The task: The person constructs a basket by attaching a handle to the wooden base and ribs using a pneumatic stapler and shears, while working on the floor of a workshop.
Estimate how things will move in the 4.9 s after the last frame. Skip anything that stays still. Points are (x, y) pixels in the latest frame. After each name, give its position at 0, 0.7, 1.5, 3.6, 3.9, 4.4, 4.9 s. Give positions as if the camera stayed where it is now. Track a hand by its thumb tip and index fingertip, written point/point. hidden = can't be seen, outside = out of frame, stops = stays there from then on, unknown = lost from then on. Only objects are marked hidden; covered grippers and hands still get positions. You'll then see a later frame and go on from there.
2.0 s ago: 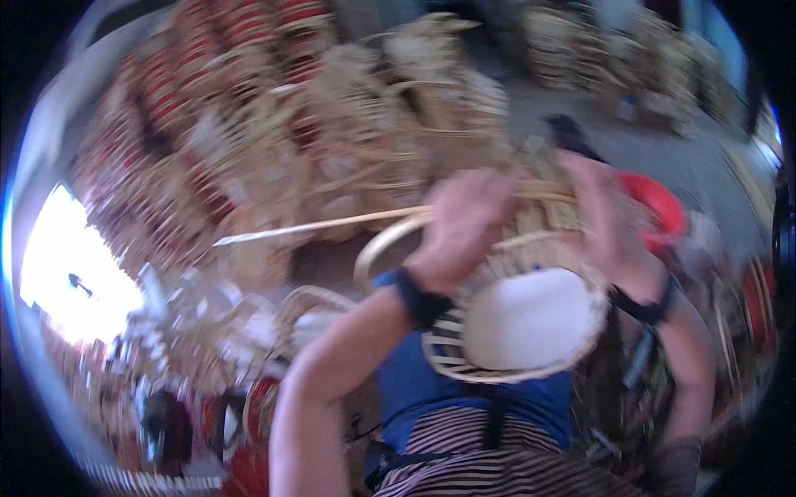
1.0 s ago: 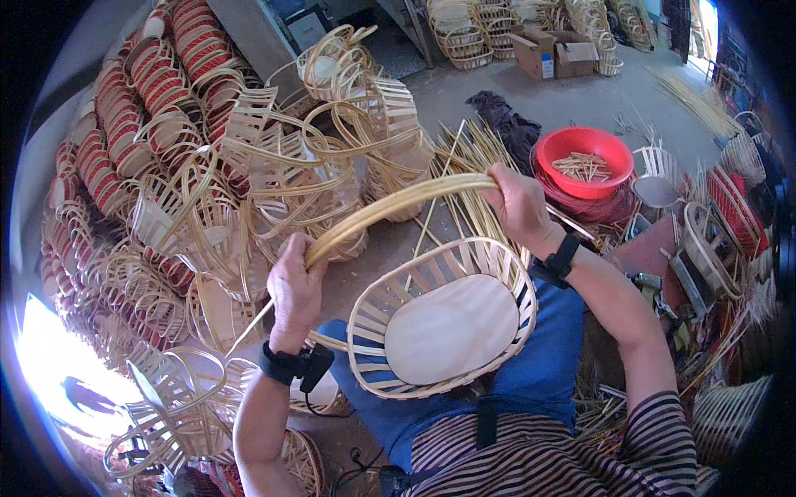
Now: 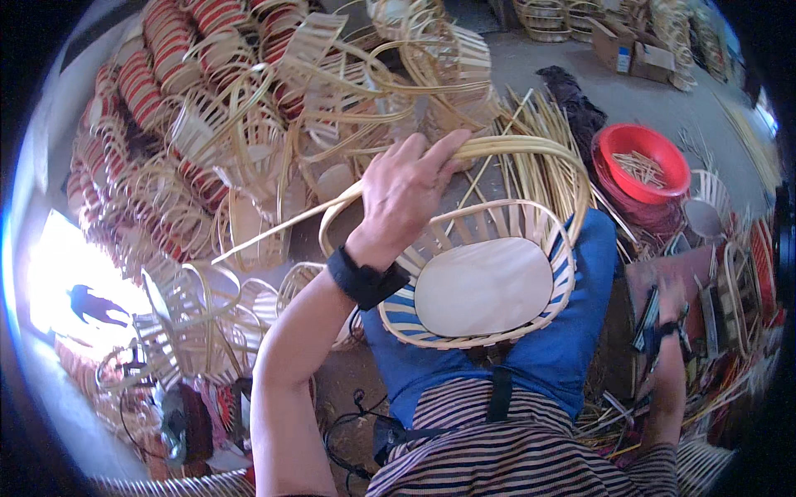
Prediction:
oval bamboo basket with handle: (476, 273) (493, 268) (485, 266) (467, 268) (479, 270) (497, 272) (503, 273)
olive green pneumatic nail gun: (649, 323) (664, 307) (609, 228) (554, 226) (559, 225) (488, 261) (512, 272)
left hand: (454, 155)/(468, 125) (454, 161)/(470, 125) (474, 154)/(486, 122) (469, 156)/(462, 119) (464, 150)/(451, 107) (483, 131)/(446, 70) (472, 135)/(436, 82)
right hand: (633, 232)/(637, 220) (674, 306)/(680, 300) (591, 250)/(592, 220) (536, 263)/(539, 243) (547, 265)/(550, 233) (516, 263)/(515, 249) (447, 163)/(455, 86)

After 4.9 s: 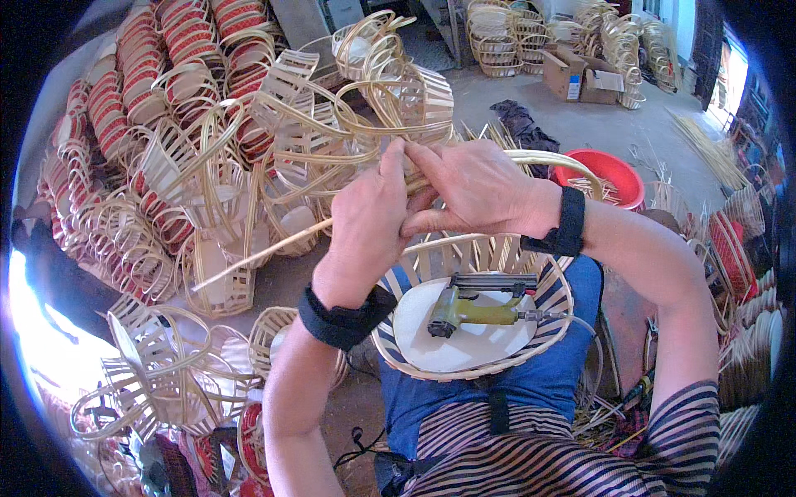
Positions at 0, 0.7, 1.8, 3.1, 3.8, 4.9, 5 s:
left hand: (436, 180)/(403, 130) (377, 220)/(354, 182) unknown
right hand: (415, 208)/(421, 134) (427, 191)/(450, 160) (406, 227)/(426, 187) (423, 246)/(434, 197) (411, 225)/(392, 190) (475, 149)/(483, 125) (481, 144)/(488, 118)

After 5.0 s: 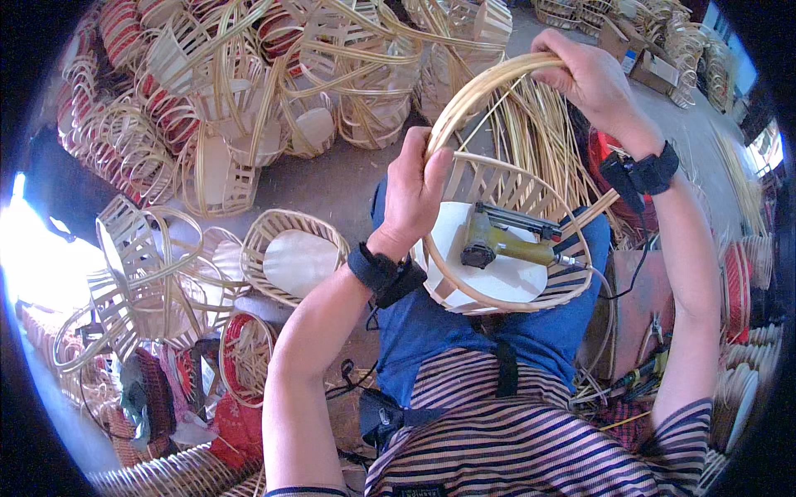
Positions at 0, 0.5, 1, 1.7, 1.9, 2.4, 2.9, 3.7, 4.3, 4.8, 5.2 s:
oval bamboo basket with handle: (501, 236) (497, 239) (502, 234) (507, 239) (508, 240) (513, 239) (525, 234) (523, 237) (499, 236) (494, 217) (485, 247)
olive green pneumatic nail gun: (504, 237) (504, 237) (504, 237) (495, 217) (499, 227) (504, 217) (661, 196) (655, 198) (662, 170) (756, 226) (648, 291)
left hand: (451, 142)/(446, 137) (458, 136)/(448, 133) (425, 138)/(423, 142) (454, 155)/(446, 145) (481, 163)/(470, 148) (493, 147)/(477, 136) (501, 143)/(484, 134) (503, 137)/(492, 133) (462, 179)/(466, 169) (449, 134)/(442, 148) (492, 191)/(459, 190)

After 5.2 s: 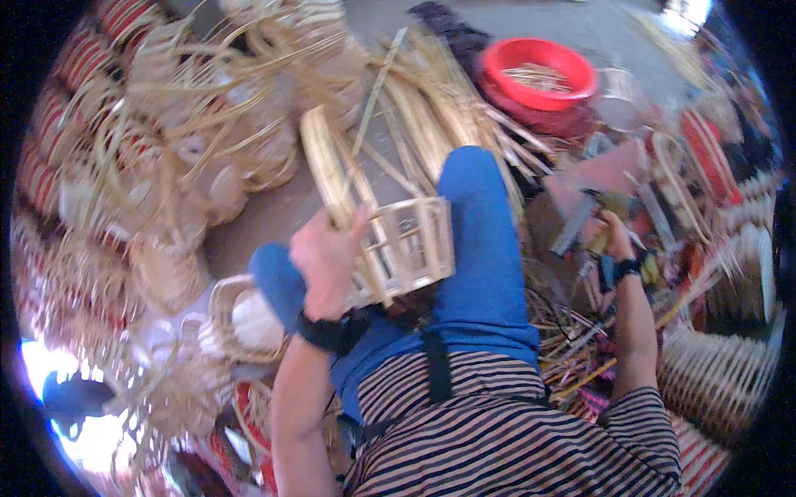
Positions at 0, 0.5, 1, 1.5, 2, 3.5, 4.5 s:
oval bamboo basket with handle: (392, 251) (403, 251) (402, 245) (405, 224) (410, 227) (406, 251) (368, 246)
yellow-green pneumatic stapler: hidden hidden (646, 267) (520, 274) (482, 287) (475, 219) (670, 265)
left hand: (372, 199)/(347, 210) (406, 269)/(394, 193) (405, 256)/(385, 189) (424, 230)/(401, 165) (433, 236)/(411, 165) (430, 234)/(360, 154) (333, 224)/(298, 191)
right hand: (607, 203)/(605, 201) (632, 231)/(635, 231) (648, 263)/(651, 265) (638, 248)/(634, 245) (505, 311)/(495, 293) (484, 242)/(468, 217) (631, 276)/(656, 268)

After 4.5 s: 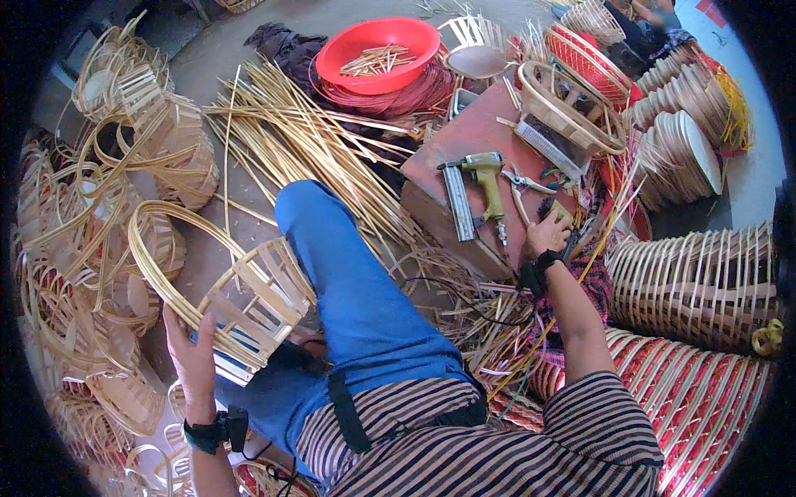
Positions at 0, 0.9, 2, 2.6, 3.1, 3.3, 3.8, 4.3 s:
oval bamboo basket with handle: (252, 311) (247, 301) (250, 280) (167, 343) (195, 385) (196, 384) (197, 374) (192, 398)
white-handled shears: (522, 190) hidden (286, 285) (315, 292) (268, 349) (254, 342) (274, 360) (515, 177)
left hand: (213, 307)/(176, 287) (200, 247)/(189, 249) (216, 205)/(185, 218) (124, 395)/(130, 376) (179, 444)/(177, 426) (183, 444)/(181, 428) (191, 442)/(186, 428) (174, 401)/(165, 391)
right hand: (541, 215)/(566, 196) (553, 135)/(558, 136) (315, 289)/(312, 254) (347, 303)/(338, 297) (289, 332)/(287, 351) (276, 318)/(280, 348) (295, 345)/(312, 354) (508, 162)/(527, 169)

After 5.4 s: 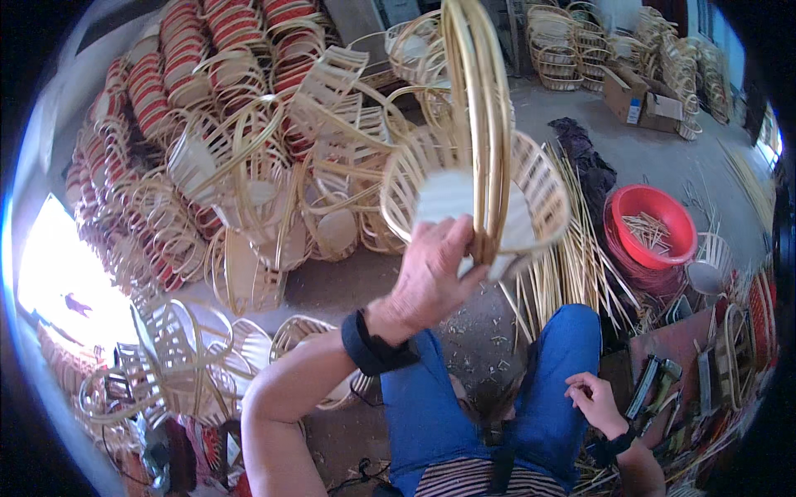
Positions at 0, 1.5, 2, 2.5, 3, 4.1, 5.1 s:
oval bamboo basket with handle: (475, 199) (434, 111) stops
long bamboo strip: hidden hidden hidden hidden (571, 277) (496, 231) (512, 293)
left hand: (483, 256)/(486, 212) (399, 315)/(401, 309) (403, 339)/(401, 339) (401, 342)/(402, 343) (415, 338)/(418, 337) (462, 280)/(468, 257) (445, 320)/(434, 312)
right hand: (580, 379)/(575, 372) (568, 373)/(569, 369) (526, 380)/(536, 362) (537, 376)/(545, 366) (579, 353)/(585, 349) (637, 361)/(645, 359) (613, 327)/(612, 331)

